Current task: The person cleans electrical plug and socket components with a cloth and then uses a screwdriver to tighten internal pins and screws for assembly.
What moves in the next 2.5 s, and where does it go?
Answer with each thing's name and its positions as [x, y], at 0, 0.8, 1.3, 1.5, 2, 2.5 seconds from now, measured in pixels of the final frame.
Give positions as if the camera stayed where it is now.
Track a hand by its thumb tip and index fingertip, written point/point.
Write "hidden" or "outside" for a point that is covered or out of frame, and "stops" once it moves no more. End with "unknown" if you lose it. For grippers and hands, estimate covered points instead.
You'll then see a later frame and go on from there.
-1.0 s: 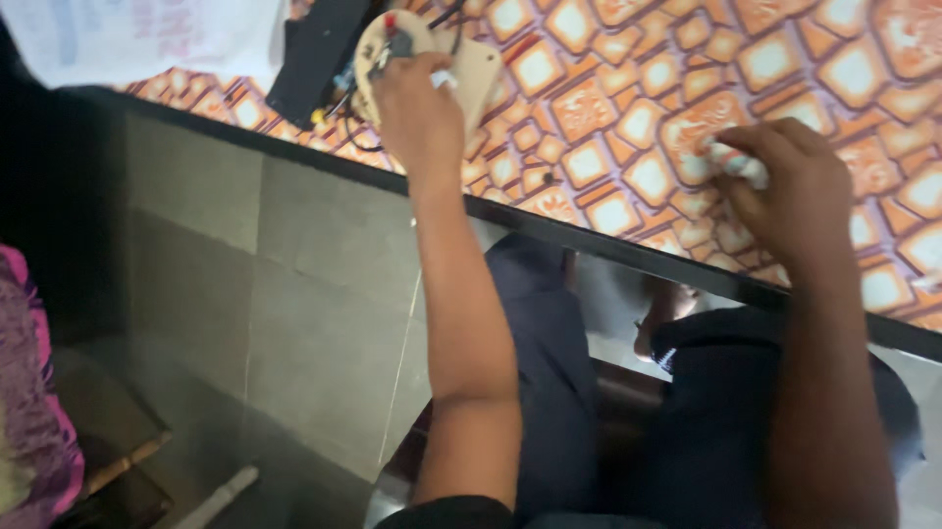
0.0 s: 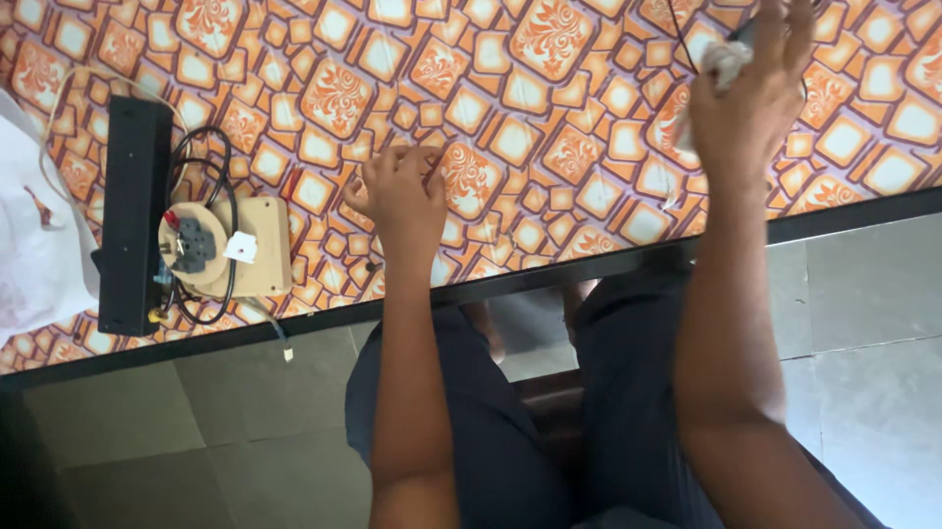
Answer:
red and white striped cloth: [718, 71] [580, 113] [533, 181] [531, 177] [601, 106] [535, 137]
black plug with cord: [748, 32] [575, 72] [500, 151] [499, 141] [445, 125] [505, 152]
left hand: [440, 173]/[435, 154] [469, 154]/[466, 140] [455, 153]/[455, 120] [481, 170]/[483, 135] [434, 137]/[455, 141] [515, 155]/[511, 135]
right hand: [715, 78]/outside [591, 108]/[586, 52] [511, 184]/[503, 134] [510, 183]/[503, 124] [595, 98]/[601, 68] [520, 145]/[507, 111]

